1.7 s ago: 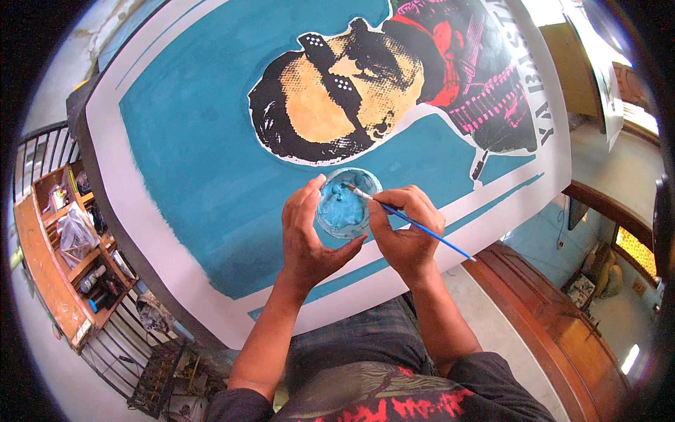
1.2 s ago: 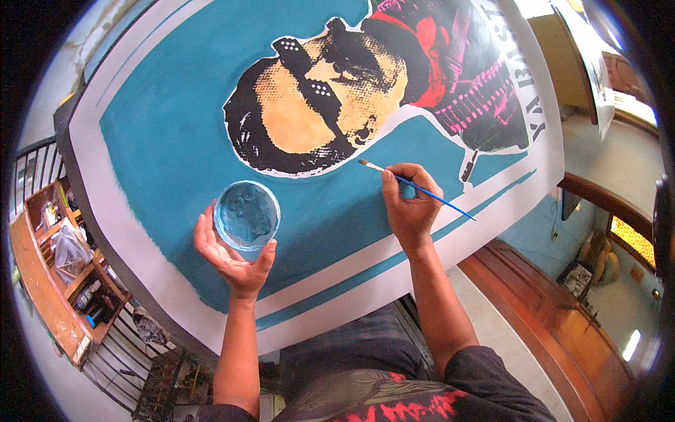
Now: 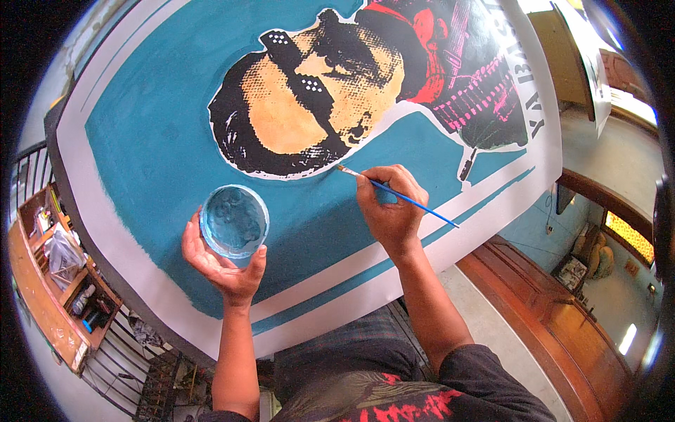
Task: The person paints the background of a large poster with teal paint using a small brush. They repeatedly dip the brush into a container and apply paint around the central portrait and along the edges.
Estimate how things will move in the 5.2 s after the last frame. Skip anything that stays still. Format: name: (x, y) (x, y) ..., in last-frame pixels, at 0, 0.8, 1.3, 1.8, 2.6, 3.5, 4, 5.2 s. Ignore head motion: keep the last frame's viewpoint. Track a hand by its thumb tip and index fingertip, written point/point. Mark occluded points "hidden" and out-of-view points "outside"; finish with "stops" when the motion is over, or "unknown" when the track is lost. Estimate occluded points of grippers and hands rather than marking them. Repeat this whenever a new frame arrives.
small blue-handled paintbrush: (398, 195) (408, 190) (420, 188) (428, 176) (441, 160) (438, 162) (445, 166) (450, 151)
right hand: (361, 177)/(368, 176) (371, 171)/(378, 171) (385, 167)/(391, 168) (393, 155)/(401, 156) (407, 140)/(414, 140) (406, 142)/(412, 142) (412, 142)/(418, 141) (419, 130)/(425, 129)

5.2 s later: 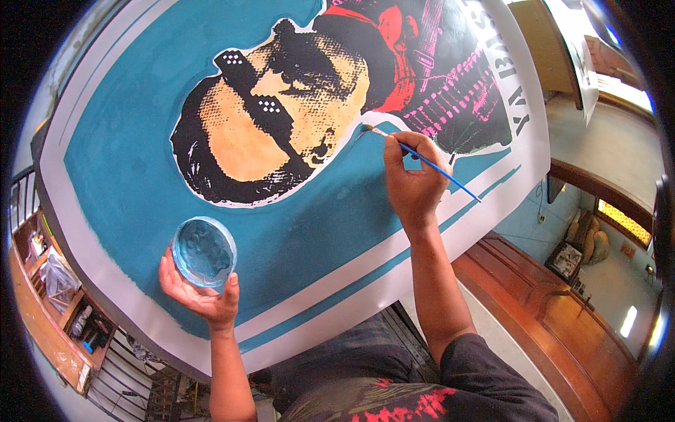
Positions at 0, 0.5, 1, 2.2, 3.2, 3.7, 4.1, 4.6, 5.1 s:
clear cup of teal paint: (204, 252) hidden hidden (207, 251) (223, 252) (218, 247) (212, 248) stops
small blue-handled paintbrush: (424, 160) (423, 159) (421, 164) (425, 186) (264, 256) (421, 177) (412, 170) (409, 172) (413, 168)
right hand: (389, 140)/(396, 139) (394, 137)/(396, 136) (391, 140)/(394, 139) (385, 168)/(390, 168) (224, 247)/(228, 243) (388, 162)/(391, 162) (375, 154)/(382, 154) (373, 157)/(379, 157) (379, 149)/(384, 149)

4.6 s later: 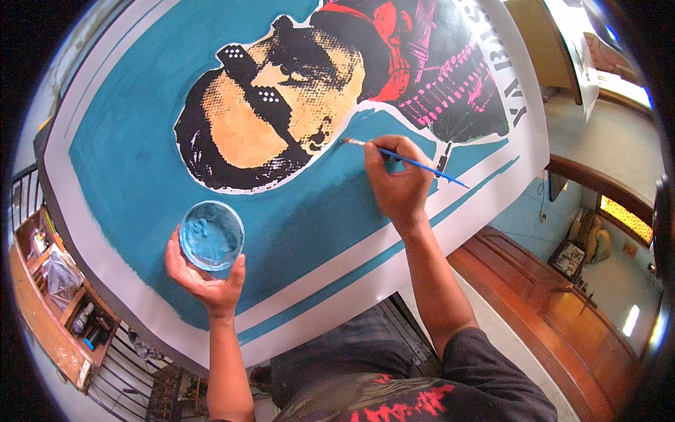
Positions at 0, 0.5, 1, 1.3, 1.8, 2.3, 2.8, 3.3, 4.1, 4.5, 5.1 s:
clear cup of teal paint: (211, 236) (210, 237) (210, 238) (211, 237) (223, 233) (226, 232) (225, 233) (227, 232) (224, 234) (219, 236) (218, 237)
small blue-handled paintbrush: (406, 160) (410, 156) (417, 152) (438, 152) (337, 212) (288, 223) (276, 231) (279, 230) (334, 212) (419, 154) (417, 154)
left hand: (240, 254)/(167, 242) (239, 255)/(167, 242) (238, 255)/(166, 244) (237, 255)/(166, 244) (255, 252)/(185, 234) (261, 250)/(187, 234) (261, 250)/(189, 235) (262, 249)/(191, 230) (256, 252)/(187, 233) (250, 256)/(177, 241) (247, 256)/(176, 242)
right hand: (370, 146)/(376, 145) (376, 138)/(381, 137) (384, 131)/(386, 132) (404, 129)/(408, 131) (287, 205)/(291, 204) (248, 213)/(250, 211) (234, 228)/(237, 223) (237, 230)/(241, 224) (291, 204)/(295, 203) (383, 138)/(387, 138) (381, 135)/(386, 133)

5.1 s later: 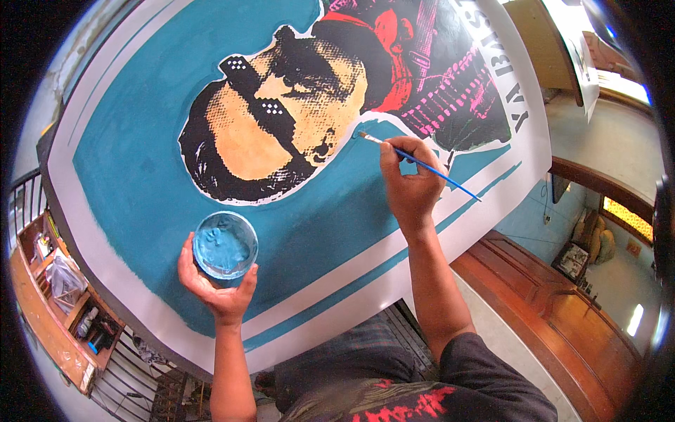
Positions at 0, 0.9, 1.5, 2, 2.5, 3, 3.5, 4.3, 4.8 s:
small blue-handled paintbrush: (421, 164) (415, 157) (417, 162) (407, 169) (405, 167) (412, 160) (420, 155) (441, 154) (409, 175)
right hand: (385, 145)/(390, 143) (379, 139)/(386, 139) (379, 146)/(386, 146) (369, 158)/(375, 158) (368, 157)/(374, 158) (375, 148)/(381, 149) (383, 138)/(387, 137) (412, 133)/(413, 135) (371, 162)/(375, 163)

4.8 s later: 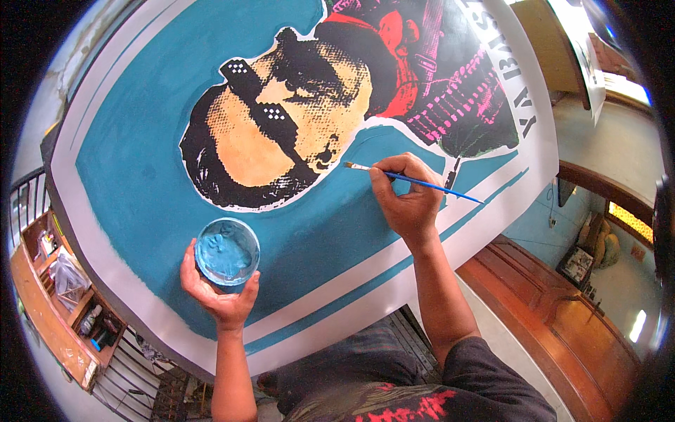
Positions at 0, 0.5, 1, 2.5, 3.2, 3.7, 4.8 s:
small blue-handled paintbrush: (415, 181) (436, 166) (437, 164) (411, 182) (406, 181) (405, 187) (413, 179)
right hand: (376, 168)/(380, 169) (401, 150)/(406, 151) (404, 145)/(410, 145) (369, 171)/(376, 172) (365, 172)/(372, 171) (363, 176)/(371, 176) (375, 159)/(382, 161)

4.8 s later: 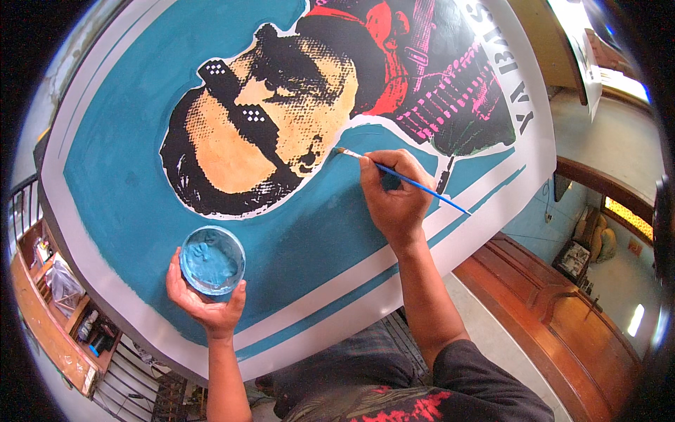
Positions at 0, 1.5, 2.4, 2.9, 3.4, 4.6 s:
clear cup of teal paint: hidden (212, 261) (215, 257) (188, 237) (220, 333) (297, 312)
small blue-handled paintbrush: (404, 179) (417, 173) (471, 210) (511, 236) (500, 266) (540, 182)
right hand: (364, 159)/(371, 161) (388, 144)/(390, 145) (449, 188)/(450, 186) (503, 224)/(502, 226) (501, 261)/(498, 262) (534, 175)/(535, 179)

